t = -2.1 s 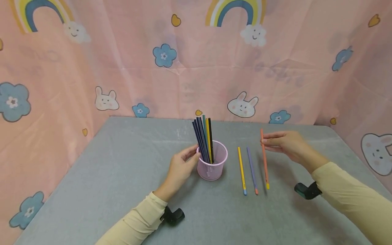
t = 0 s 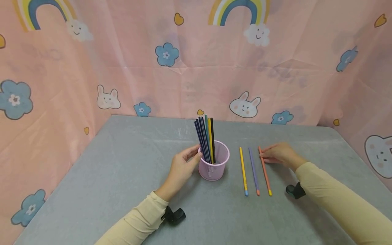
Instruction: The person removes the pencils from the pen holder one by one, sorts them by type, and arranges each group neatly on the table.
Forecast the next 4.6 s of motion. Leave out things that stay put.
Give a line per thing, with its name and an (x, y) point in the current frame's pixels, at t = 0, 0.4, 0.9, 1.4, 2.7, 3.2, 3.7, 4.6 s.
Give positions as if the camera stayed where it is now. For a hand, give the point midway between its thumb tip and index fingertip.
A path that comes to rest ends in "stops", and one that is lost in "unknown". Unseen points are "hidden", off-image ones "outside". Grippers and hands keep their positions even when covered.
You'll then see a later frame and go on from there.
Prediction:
right hand: (266, 154) (266, 155) (266, 145) (253, 136) (223, 131) (218, 129) stops

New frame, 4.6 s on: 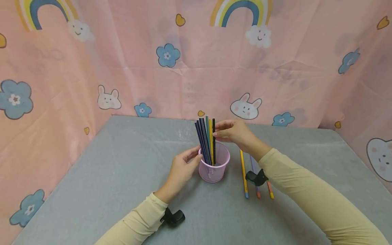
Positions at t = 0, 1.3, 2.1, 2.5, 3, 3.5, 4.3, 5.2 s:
black pencil: (214, 143) (224, 127) (249, 125) (266, 133) (284, 147) (289, 157) (285, 167) (279, 174)
right hand: (218, 130) (229, 113) (255, 109) (269, 118) (285, 130) (288, 136) (285, 147) (277, 156)

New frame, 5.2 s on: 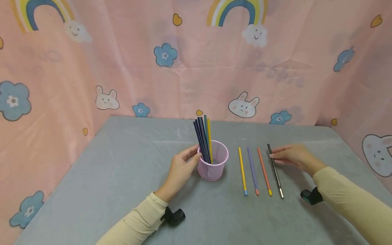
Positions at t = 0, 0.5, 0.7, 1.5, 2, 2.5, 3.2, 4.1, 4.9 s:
yellow pencil with blue eraser: (210, 141) (210, 141) (210, 141) (210, 141) (210, 141) (210, 141) (210, 142) (220, 132) (231, 126)
right hand: (275, 154) (274, 157) (274, 157) (240, 133) (224, 130) (219, 131) (213, 129) (225, 114) (235, 108)

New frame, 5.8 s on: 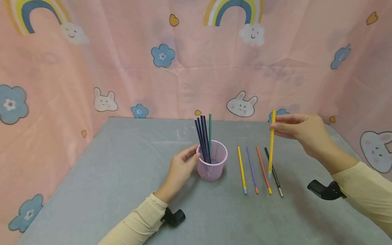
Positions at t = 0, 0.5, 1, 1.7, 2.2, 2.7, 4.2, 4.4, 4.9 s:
yellow pencil with blue eraser: (272, 144) (286, 156) (292, 164) (287, 167) (286, 169) (284, 171) (288, 174) stops
right hand: (276, 123) (287, 135) (290, 142) (286, 147) (283, 152) (281, 154) (260, 142) (252, 142) (238, 144)

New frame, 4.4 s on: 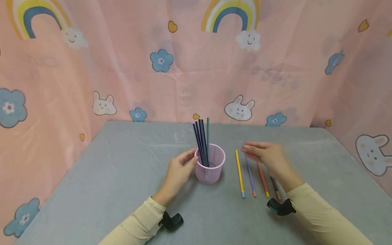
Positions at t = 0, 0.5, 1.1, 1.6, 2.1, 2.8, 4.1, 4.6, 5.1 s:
dark blue pencil with white eraser: (198, 144) (198, 144) (198, 144) (198, 144) (198, 144) (198, 144) (196, 139) (192, 131) (183, 128)
left hand: (203, 152) (203, 153) (203, 152) (203, 152) (204, 153) (201, 134) (200, 125) (193, 113) (186, 108)
right hand: (250, 145) (235, 147) (228, 151) stops

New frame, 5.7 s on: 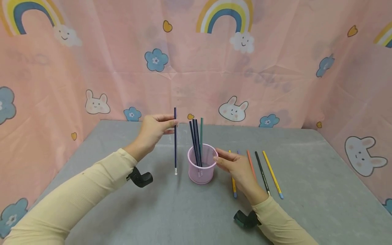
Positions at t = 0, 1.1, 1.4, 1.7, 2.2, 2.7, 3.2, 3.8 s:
dark blue pencil with white eraser: (175, 141) (173, 158) (173, 159) (172, 163) (172, 165) stops
left hand: (183, 120) (182, 138) (182, 141) (181, 144) (183, 147) (183, 148) (183, 149) (183, 151)

